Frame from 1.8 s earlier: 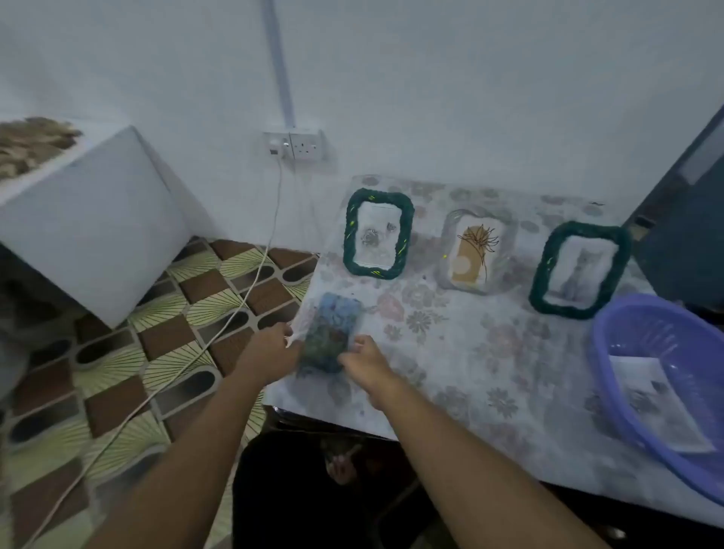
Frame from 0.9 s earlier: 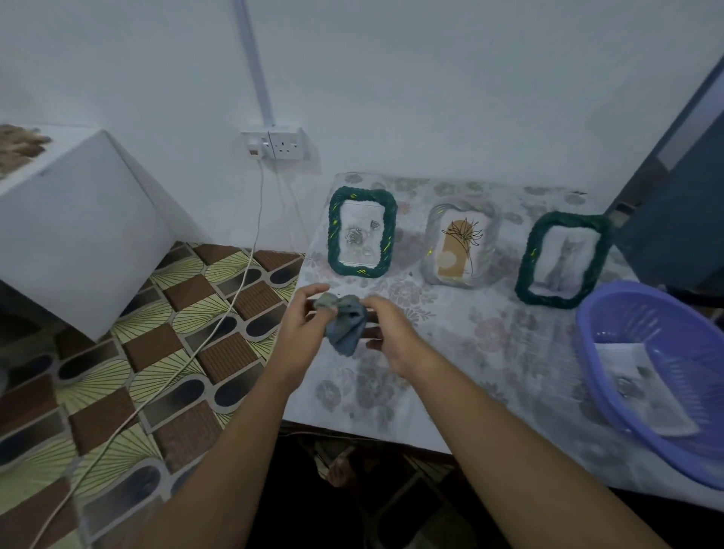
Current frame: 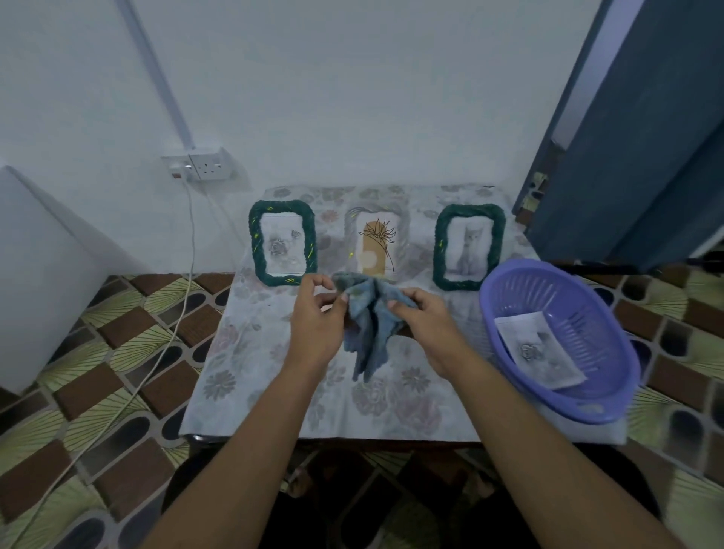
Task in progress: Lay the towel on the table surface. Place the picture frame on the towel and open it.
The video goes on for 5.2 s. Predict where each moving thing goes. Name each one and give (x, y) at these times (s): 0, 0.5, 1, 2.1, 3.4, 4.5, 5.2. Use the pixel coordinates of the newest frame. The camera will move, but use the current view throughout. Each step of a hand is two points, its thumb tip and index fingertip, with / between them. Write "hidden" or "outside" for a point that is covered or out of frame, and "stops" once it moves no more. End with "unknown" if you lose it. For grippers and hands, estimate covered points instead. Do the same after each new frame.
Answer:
blue mottled towel: (370, 319) (384, 344) (399, 350) (372, 321) (363, 308) (366, 362) (370, 370)
left hand: (341, 295)/(336, 290) (370, 313)/(366, 306) (385, 326)/(380, 329) (298, 288)/(312, 290) (285, 301)/(289, 316) (325, 367)/(301, 383) (278, 288)/(271, 281)
right hand: (388, 303)/(385, 303) (409, 295)/(411, 312) (418, 281)/(428, 316) (448, 294)/(448, 292) (438, 297)/(447, 311) (393, 360)/(418, 382) (307, 281)/(318, 269)

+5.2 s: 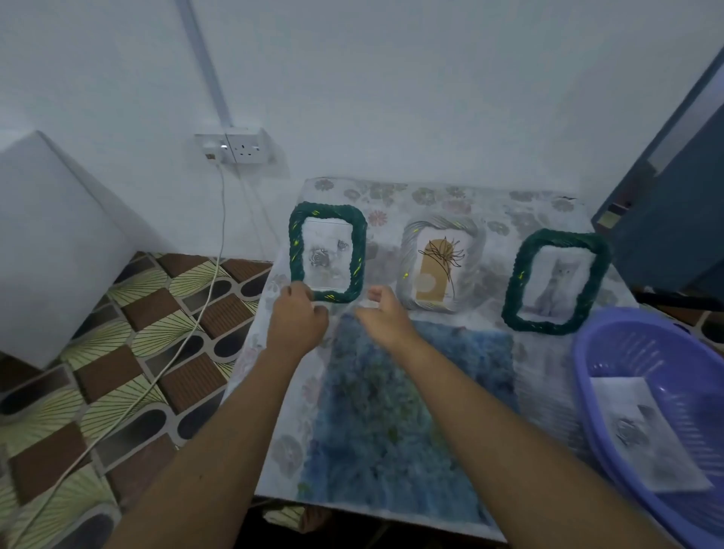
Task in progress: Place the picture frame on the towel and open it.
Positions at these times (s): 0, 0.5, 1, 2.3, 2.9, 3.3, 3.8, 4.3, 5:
green picture frame: (328, 252) (328, 249) (336, 275) (479, 346) (448, 354) (445, 352) (454, 362) (435, 386) (425, 410)
brown cardboard frame backing: hidden hidden hidden (475, 342) (446, 349) (444, 348) (452, 361) (433, 385) (423, 411)
white paper with small sketch: (327, 255) (327, 251) (336, 275) hidden hidden hidden hidden hidden hidden
left hand: (317, 310)/(309, 299) (291, 284)/(294, 277) (299, 314)/(305, 307) (377, 349)/(378, 328) (384, 351)/(405, 366) (436, 362)/(423, 361) (446, 382)/(425, 365) (430, 419)/(396, 391) (417, 439)/(379, 419)
right hand: (354, 309)/(365, 291) (350, 305)/(349, 294) (380, 326)/(373, 315) (501, 365)/(516, 380) (493, 373)/(488, 382) (497, 362)/(477, 357) (476, 367)/(500, 369) (439, 424)/(486, 405) (431, 444)/(455, 383)

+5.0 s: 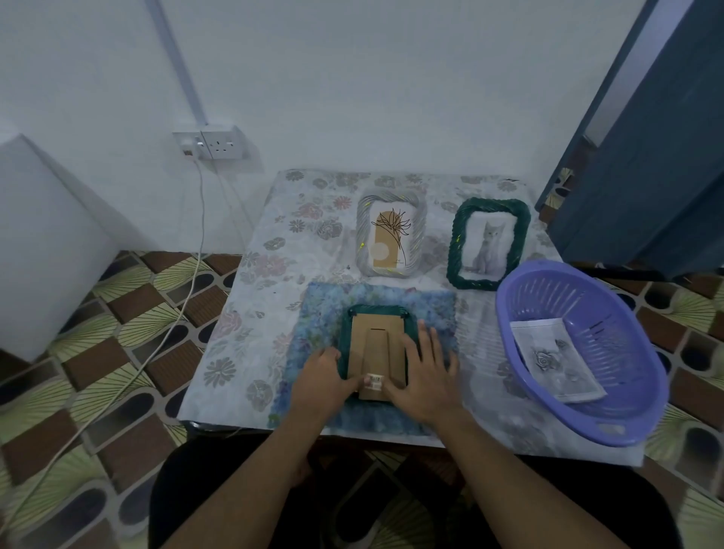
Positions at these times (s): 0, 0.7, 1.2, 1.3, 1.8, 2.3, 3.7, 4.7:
left hand: (371, 376)/(341, 365) (359, 315)/(351, 298) (357, 309)/(354, 308) (357, 306)/(353, 310) (358, 311)/(346, 304) (369, 348)/(335, 311) (368, 348)/(334, 312) (349, 390)/(348, 374)
right hand: (379, 375)/(403, 330) (384, 376)/(395, 332) (384, 377)/(396, 333) (384, 376)/(395, 332) (385, 376)/(395, 333) (385, 378)/(393, 334) (389, 349)/(391, 324) (388, 357)/(386, 329)

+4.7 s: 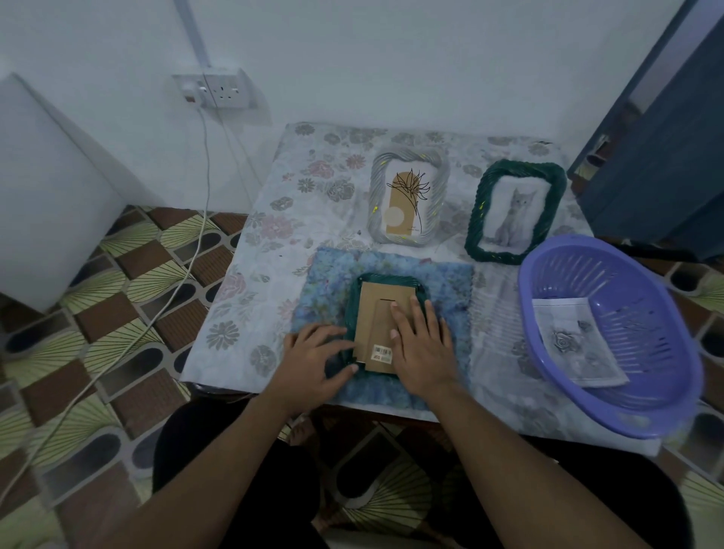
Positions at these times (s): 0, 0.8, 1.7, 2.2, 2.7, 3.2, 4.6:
left hand: (355, 363)/(354, 345) (354, 369)/(354, 356) (355, 344)/(356, 327) (364, 341)/(355, 305) (366, 340)/(355, 304) (366, 340)/(356, 303) (371, 341)/(357, 317)
right hand: (397, 331)/(397, 301) (396, 330)/(397, 301) (395, 330)/(397, 301) (394, 328)/(396, 301) (407, 351)/(436, 310) (412, 358)/(430, 315) (414, 352)/(414, 327)

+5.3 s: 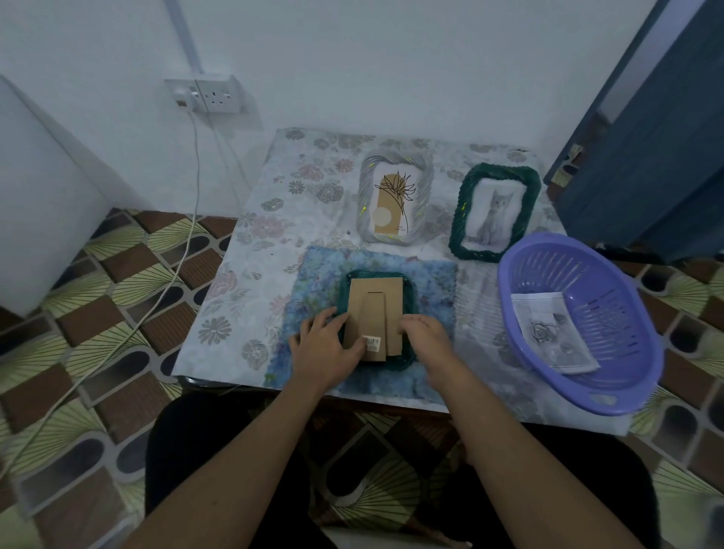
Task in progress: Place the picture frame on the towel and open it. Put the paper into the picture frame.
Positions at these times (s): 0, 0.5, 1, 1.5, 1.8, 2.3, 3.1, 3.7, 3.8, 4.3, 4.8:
brown cardboard frame backing: (374, 317) (370, 309) (372, 312) (363, 295) (313, 293) (261, 307) stops
white paper with small sketch: hidden hidden (362, 325) (362, 325) (362, 325) (362, 325) (362, 325) (362, 325) (362, 325) (382, 316) (392, 314)
left hand: (363, 336)/(347, 311) (353, 331)/(347, 313) (357, 331)/(346, 312) (352, 308)/(334, 298) (305, 309)/(284, 291) (258, 323)/(243, 323) (303, 317)/(305, 306) (364, 334)/(340, 316) (364, 334)/(342, 316) (363, 337)/(346, 315) (360, 329)/(365, 309)
right hand: (396, 328)/(391, 324) (384, 308)/(387, 305) (395, 319)/(395, 329) (386, 301)/(382, 299) (332, 300)/(339, 281) (268, 324)/(284, 305) (344, 315)/(327, 300) (396, 341)/(404, 317) stops

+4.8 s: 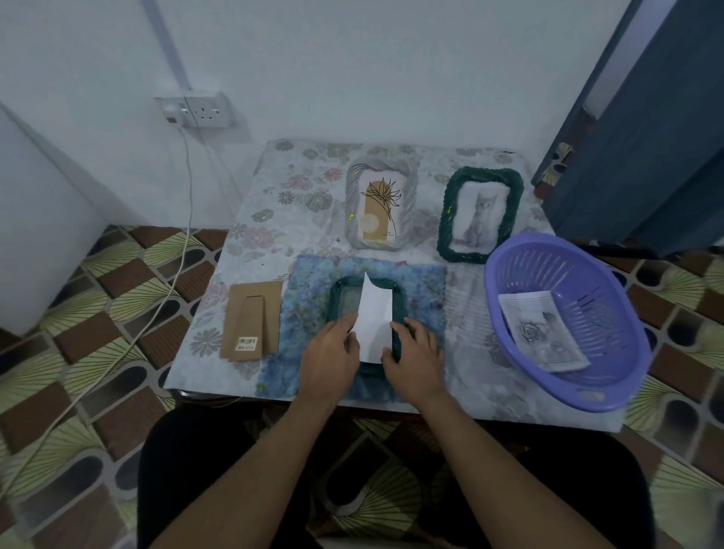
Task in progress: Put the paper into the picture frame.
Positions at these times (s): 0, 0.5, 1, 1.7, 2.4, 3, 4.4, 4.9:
white paper with small sketch: (373, 319) (423, 292) (475, 316) (495, 346) (484, 329) stops
white paper with gray print: (541, 331) (541, 331) (541, 331) (541, 331) (541, 331) (531, 315) (402, 292) (366, 320)
left hand: (350, 335)/(354, 315) (383, 303)/(384, 287) (432, 319)/(431, 317) (478, 356)/(477, 348) (465, 324)/(465, 322) (500, 315)/(490, 320) (393, 307)/(396, 303) (351, 320)/(342, 316)
right hand: (386, 349)/(394, 324) (471, 311)/(475, 282) (499, 317)/(504, 305) (494, 309)/(500, 297) (525, 310)/(514, 321) (516, 343)/(530, 339) (415, 298)/(424, 287) (380, 325)/(391, 310)

